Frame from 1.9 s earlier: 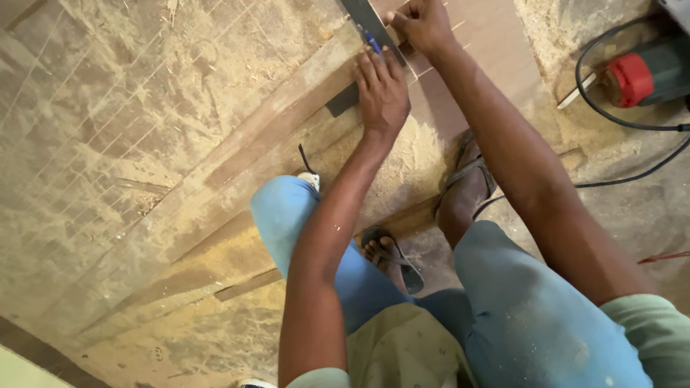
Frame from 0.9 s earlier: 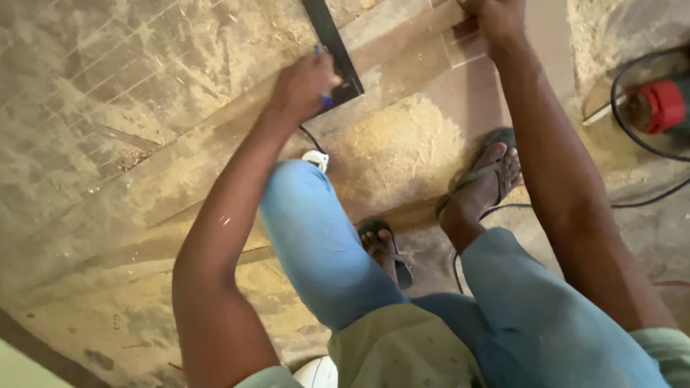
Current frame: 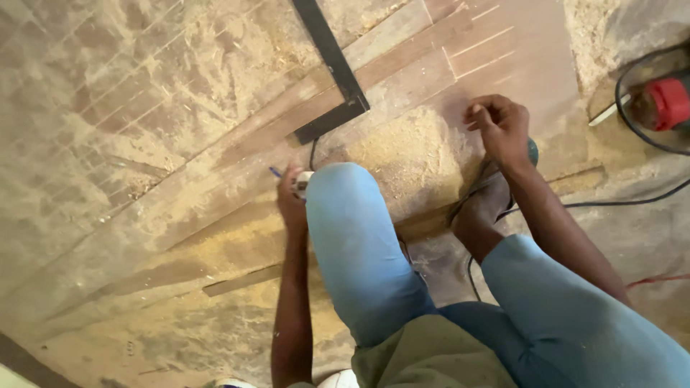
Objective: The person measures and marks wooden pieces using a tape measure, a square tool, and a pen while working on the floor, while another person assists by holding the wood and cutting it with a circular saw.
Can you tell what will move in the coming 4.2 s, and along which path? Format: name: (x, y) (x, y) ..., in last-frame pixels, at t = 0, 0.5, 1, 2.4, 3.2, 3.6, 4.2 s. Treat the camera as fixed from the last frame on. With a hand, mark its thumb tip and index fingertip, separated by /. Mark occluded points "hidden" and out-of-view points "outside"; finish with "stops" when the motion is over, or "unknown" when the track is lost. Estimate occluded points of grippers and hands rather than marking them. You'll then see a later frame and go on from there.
blue and white pen: (280, 176) (385, 104) (435, 100) (333, 74) (332, 79) (323, 81) (320, 82)
white tape measure: (303, 183) (393, 102) (442, 113) (346, 87) (343, 92) (333, 93) (323, 95)
left hand: (312, 182)/(305, 169) (399, 122)/(381, 119) (442, 126)/(439, 98) (347, 88)/(341, 84) (341, 88)/(339, 85) (335, 90)/(331, 87) (325, 90)/(327, 90)
right hand: (477, 105)/(470, 108) (416, 106)/(404, 103) (447, 106)/(429, 107) (408, 91)/(405, 86) (364, 113)/(359, 105) unknown

